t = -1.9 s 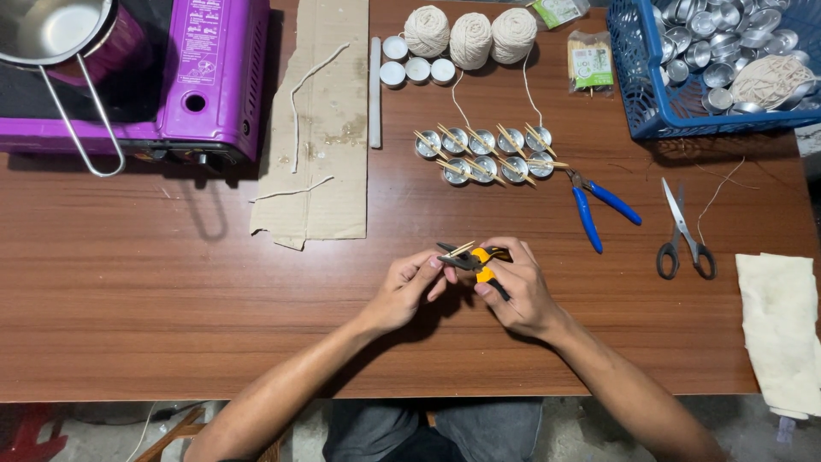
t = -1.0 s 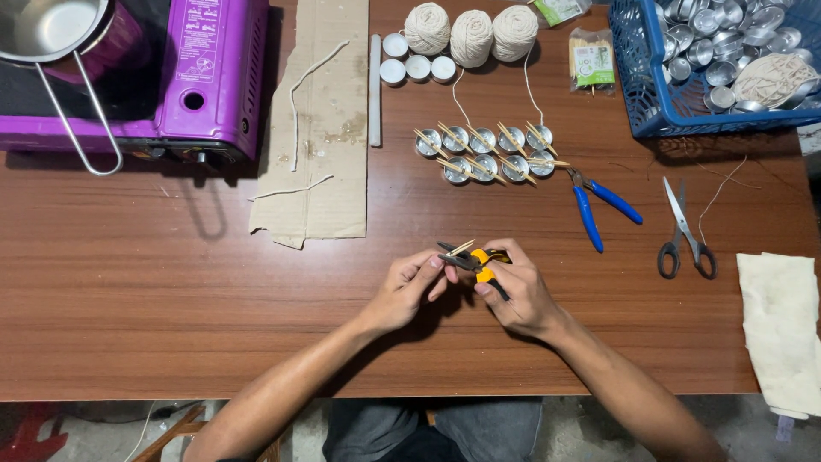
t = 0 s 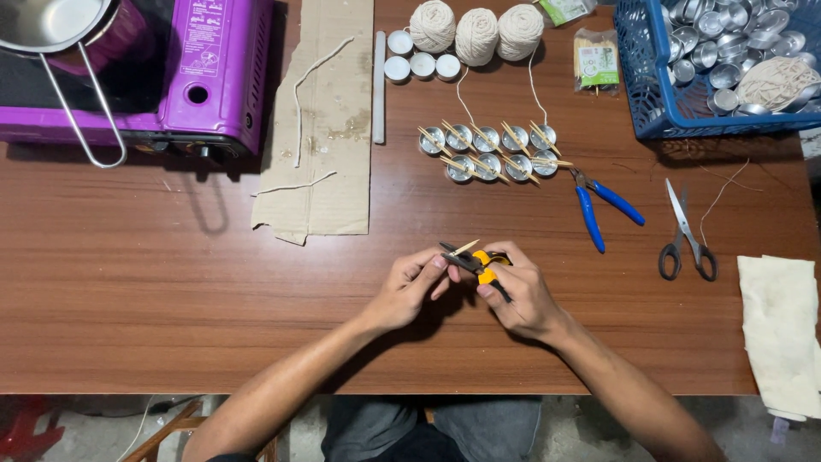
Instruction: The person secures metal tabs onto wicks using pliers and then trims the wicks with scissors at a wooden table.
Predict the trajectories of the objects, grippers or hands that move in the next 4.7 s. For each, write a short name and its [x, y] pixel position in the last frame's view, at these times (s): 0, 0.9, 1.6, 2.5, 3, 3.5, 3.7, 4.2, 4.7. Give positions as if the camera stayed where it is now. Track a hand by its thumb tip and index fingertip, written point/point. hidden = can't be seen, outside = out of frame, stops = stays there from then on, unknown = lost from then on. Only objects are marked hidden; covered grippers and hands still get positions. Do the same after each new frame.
yellow and black needle-nose pliers: [481, 267] [529, 256] [520, 267] [518, 271] [517, 273] [517, 273] [518, 273] [547, 230] [524, 231]
toothpick pair with wick: [463, 249] [468, 266] [468, 274] [471, 277] [471, 276] [470, 274] [471, 274] [468, 261] [474, 273]
left hand: [444, 256]/[459, 279] [453, 275]/[457, 287] [449, 275]/[441, 289] [449, 279]/[446, 291] [450, 278]/[445, 292] [450, 276]/[445, 291] [451, 276]/[444, 290] [450, 271]/[440, 280] [456, 280]/[446, 288]
right hand: [479, 285]/[478, 286] [510, 282]/[503, 245] [511, 281]/[535, 269] [510, 285]/[534, 276] [508, 286]/[535, 281] [512, 289]/[539, 282] [512, 289]/[539, 280] [535, 241]/[561, 248] [514, 243]/[537, 240]

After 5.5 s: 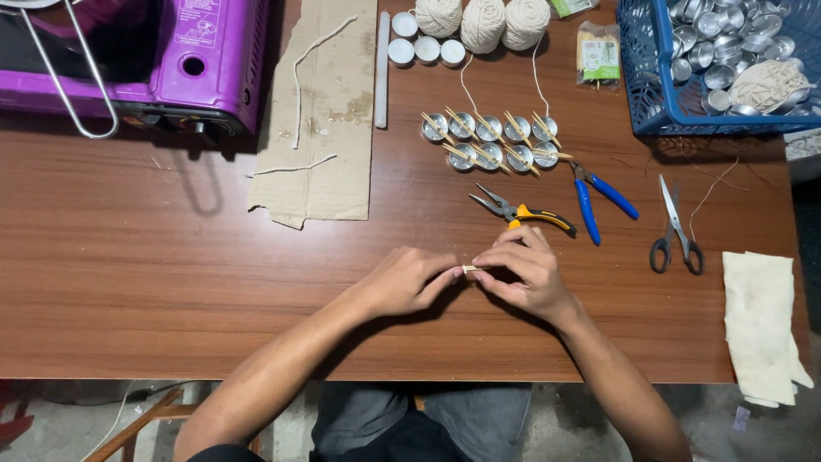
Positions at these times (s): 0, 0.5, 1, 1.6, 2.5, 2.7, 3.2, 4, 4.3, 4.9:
yellow and black needle-nose pliers: [516, 216] [516, 216] [516, 216] [516, 216] [516, 216] [516, 216] [516, 216] [516, 216] [518, 223] [537, 238]
toothpick pair with wick: [471, 268] [468, 268] [468, 263] [469, 264] [467, 261] [464, 259] [467, 263] [465, 254] [459, 255] [454, 249]
left hand: [454, 272]/[455, 279] [459, 267]/[444, 282] [456, 261]/[447, 275] [458, 262]/[449, 281] [459, 259]/[459, 278] [456, 256]/[458, 275] [458, 258]/[460, 278] [449, 253]/[441, 272] [443, 253]/[441, 270] [438, 247]/[438, 267]
right hand: [475, 271]/[476, 266] [470, 271]/[471, 266] [474, 266]/[473, 264] [473, 266]/[472, 258] [469, 268]/[469, 265] [469, 268]/[468, 259] [470, 268]/[470, 264] [496, 261]/[523, 221] [518, 250]/[529, 234] [536, 259]/[557, 261]

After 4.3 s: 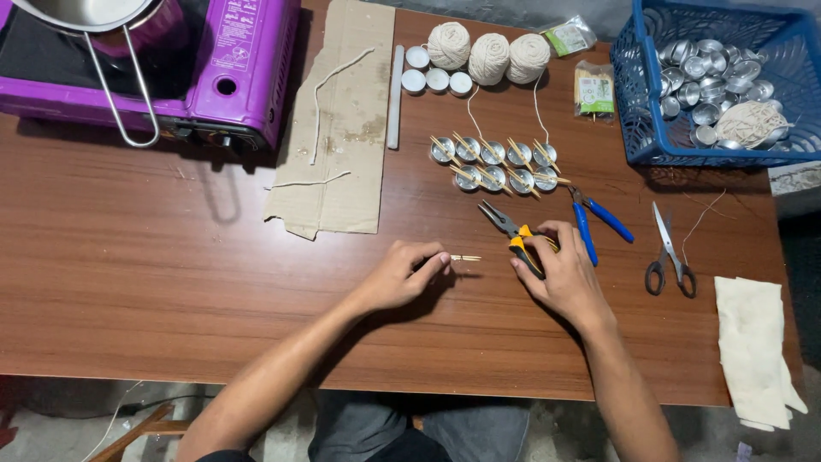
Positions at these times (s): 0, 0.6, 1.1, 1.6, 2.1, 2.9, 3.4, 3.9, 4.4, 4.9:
yellow and black needle-nose pliers: [518, 235] [536, 248] [520, 264] [516, 267] stops
left hand: [450, 256]/[447, 272] [445, 250]/[444, 269] [452, 257]/[445, 277] [453, 259]/[447, 279] [451, 260]/[448, 280] [452, 260]/[452, 279] [458, 264]/[455, 283] stops
right hand: [518, 260]/[528, 245] [536, 267]/[555, 271] [516, 282]/[537, 280] [513, 282]/[532, 281] [511, 283]/[532, 284] [513, 285]/[538, 287] [507, 281]/[532, 238] [529, 270]/[527, 256] [535, 260]/[530, 254] [536, 258]/[527, 248]

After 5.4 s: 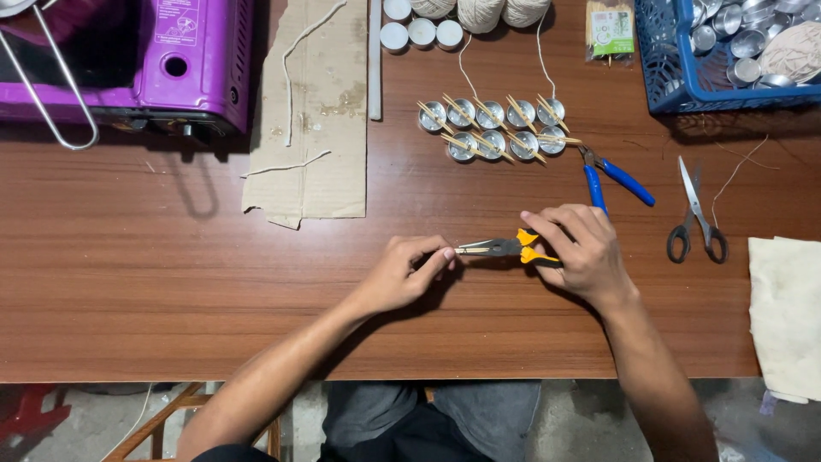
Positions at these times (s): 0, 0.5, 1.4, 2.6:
yellow and black needle-nose pliers: [523, 246] [528, 252] [593, 313] [491, 323]
left hand: [453, 252]/[453, 268] [455, 257]/[448, 276] [441, 265]/[436, 275] [452, 279]/[445, 286]
right hand: [539, 237]/[527, 218] [556, 239]/[546, 215] [580, 381]/[589, 364] [498, 368]/[491, 369]

